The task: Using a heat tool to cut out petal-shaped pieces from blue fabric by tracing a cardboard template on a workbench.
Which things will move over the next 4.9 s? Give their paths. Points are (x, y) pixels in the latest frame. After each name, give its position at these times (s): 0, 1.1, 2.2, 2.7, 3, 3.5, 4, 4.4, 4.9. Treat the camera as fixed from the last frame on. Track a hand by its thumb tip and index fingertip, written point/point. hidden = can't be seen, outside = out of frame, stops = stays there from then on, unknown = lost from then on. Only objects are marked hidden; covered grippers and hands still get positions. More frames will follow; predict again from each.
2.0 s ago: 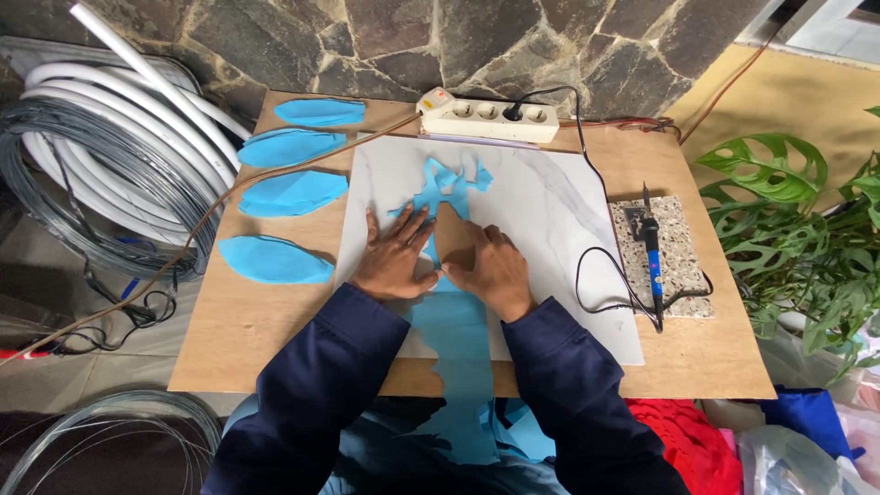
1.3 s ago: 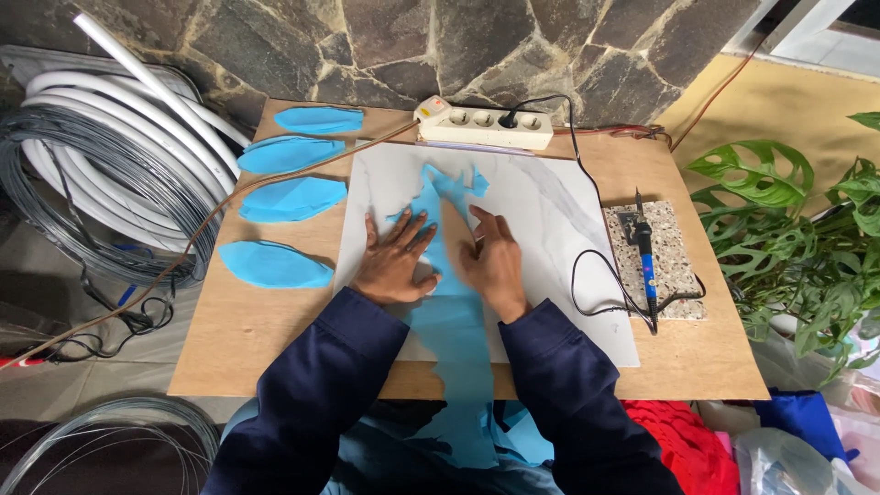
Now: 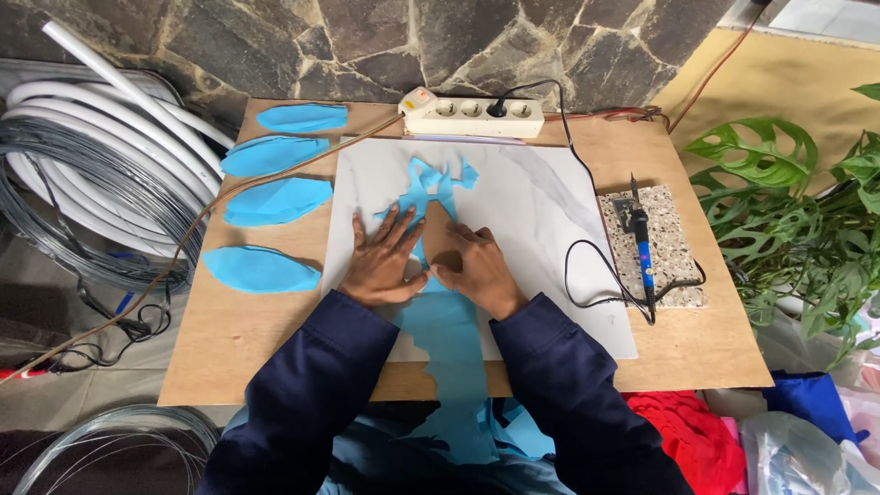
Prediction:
left hand: (425, 278)/(423, 224) (431, 271)/(420, 224) (429, 273)/(420, 224) (431, 273)/(420, 223) (432, 274)/(419, 223) (432, 274)/(419, 225) (431, 268)/(430, 235) (440, 265)/(431, 230) (439, 292)/(433, 233)
right hand: (434, 269)/(444, 232) (444, 290)/(446, 238) (441, 283)/(443, 237) (445, 275)/(440, 238) (446, 278)/(441, 242) (446, 283)/(441, 242) (455, 282)/(447, 248) (453, 283)/(448, 245) (620, 375)/(603, 346)

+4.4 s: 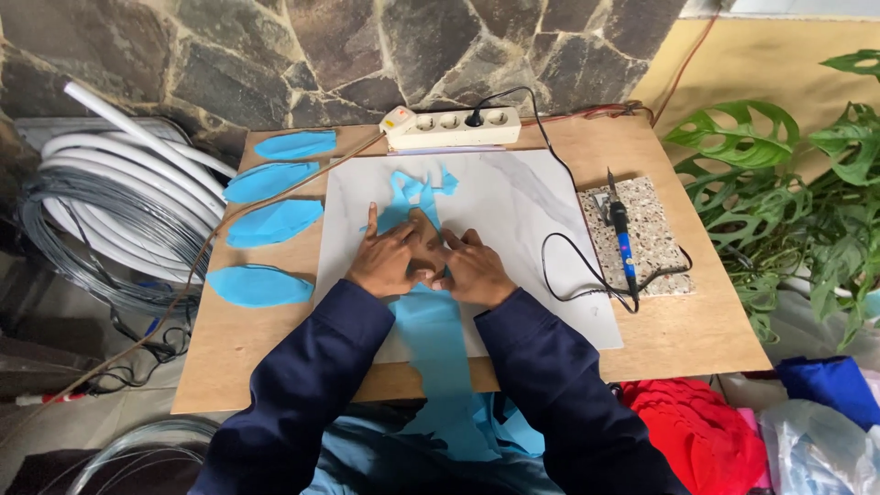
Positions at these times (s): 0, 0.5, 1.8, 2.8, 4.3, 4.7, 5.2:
blue and black soldering iron: (623, 237) (623, 237) (631, 217) (469, 165) (473, 169) (478, 170) (468, 183)
left hand: (429, 271)/(418, 239) (428, 296)/(419, 241) (432, 272)/(421, 236) stops
right hand: (438, 286)/(432, 251) (582, 359)/(569, 334) (629, 234)/(619, 221) (464, 171)/(465, 159) (468, 174)/(469, 165) (469, 176)/(470, 167) (461, 188)/(462, 181)

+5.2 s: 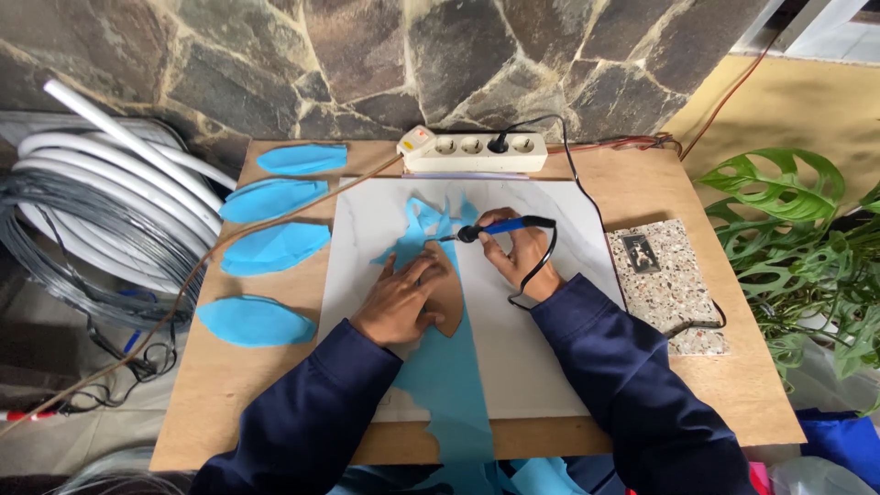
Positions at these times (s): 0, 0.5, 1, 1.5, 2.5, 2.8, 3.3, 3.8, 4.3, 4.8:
blue and black soldering iron: (492, 228) (485, 255) (497, 274) (505, 301) (500, 373) (496, 387) (486, 408) (478, 424) (481, 426) (511, 279)
right hand: (484, 233)/(485, 225) (480, 255)/(478, 249) (493, 275)/(488, 270) (499, 297)/(493, 294) (487, 369)/(484, 360) (483, 384)/(480, 372) (472, 403)/(470, 393) (465, 420)/(462, 409) (470, 427)/(465, 415) (498, 279)/(502, 270)

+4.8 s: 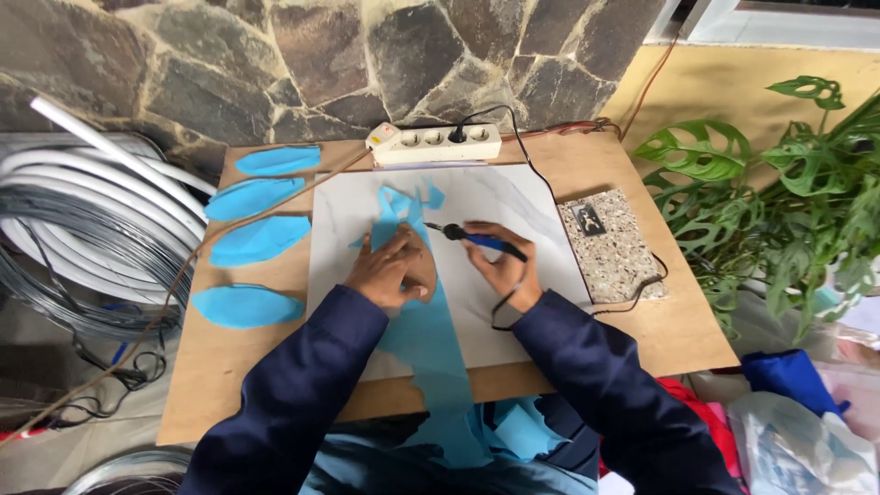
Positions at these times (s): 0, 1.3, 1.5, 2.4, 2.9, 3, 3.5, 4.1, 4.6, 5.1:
blue and black soldering iron: (474, 238) (465, 249) (469, 254) (469, 300) (464, 322) (462, 326) (453, 346) (475, 334) (469, 250) (454, 234)
right hand: (464, 238)/(466, 230) (457, 247)/(458, 246) (460, 253)/(460, 250) (460, 301)/(462, 293) (453, 324)/(461, 317) (451, 328)/(456, 321) (440, 346)/(444, 337) (466, 334)/(469, 327) (460, 248)/(462, 241) (447, 231)/(446, 225)

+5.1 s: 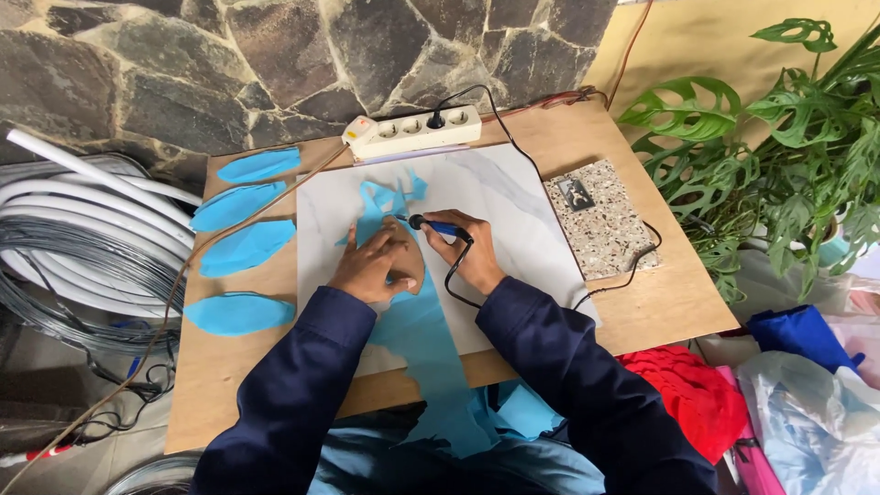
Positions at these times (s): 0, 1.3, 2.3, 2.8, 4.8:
blue and black soldering iron: (433, 226) (449, 288) (436, 336) (432, 348) (591, 219)
right hand: (425, 223)/(423, 217) (435, 285)/(435, 278) (426, 332)/(426, 326) (420, 344)/(422, 337) (461, 329)/(449, 309)

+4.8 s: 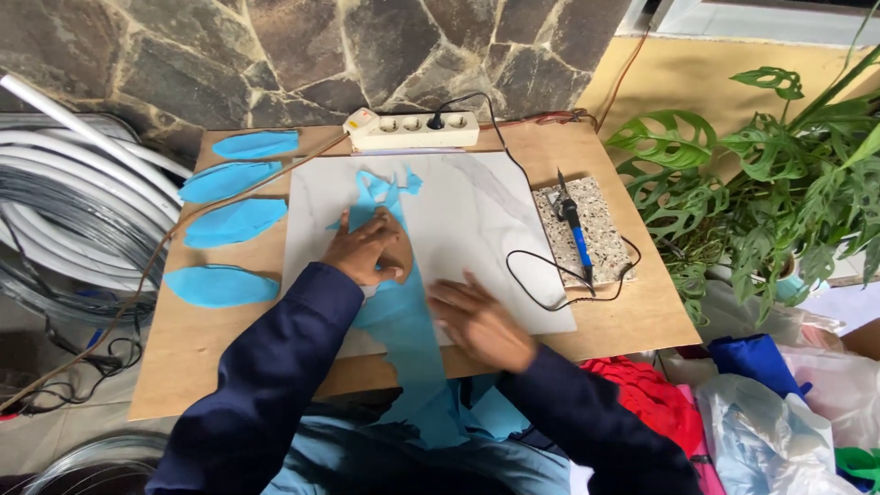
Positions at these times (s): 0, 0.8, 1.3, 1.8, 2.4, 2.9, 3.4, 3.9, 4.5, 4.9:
blue and black soldering iron: (576, 232) (576, 232) (576, 232) (576, 232) (576, 232) (576, 232) (576, 232) (578, 228) (576, 231) (561, 210)
left hand: (402, 273)/(396, 237) (402, 271)/(397, 239) (404, 273)/(398, 238) (407, 273)/(398, 240) (407, 275)/(399, 243) (401, 274)/(399, 242) (404, 275)/(403, 238) (396, 263)/(397, 237) (395, 266)/(388, 238) (392, 257)/(388, 234)
right hand: (445, 320)/(434, 300) (424, 245)/(409, 227) (428, 229)/(405, 218) (388, 221)/(393, 197) (405, 303)/(421, 288) (413, 299)/(417, 287) (599, 236)/(595, 235) (581, 239)/(579, 240) (575, 239)/(573, 233) (555, 222)/(548, 212)

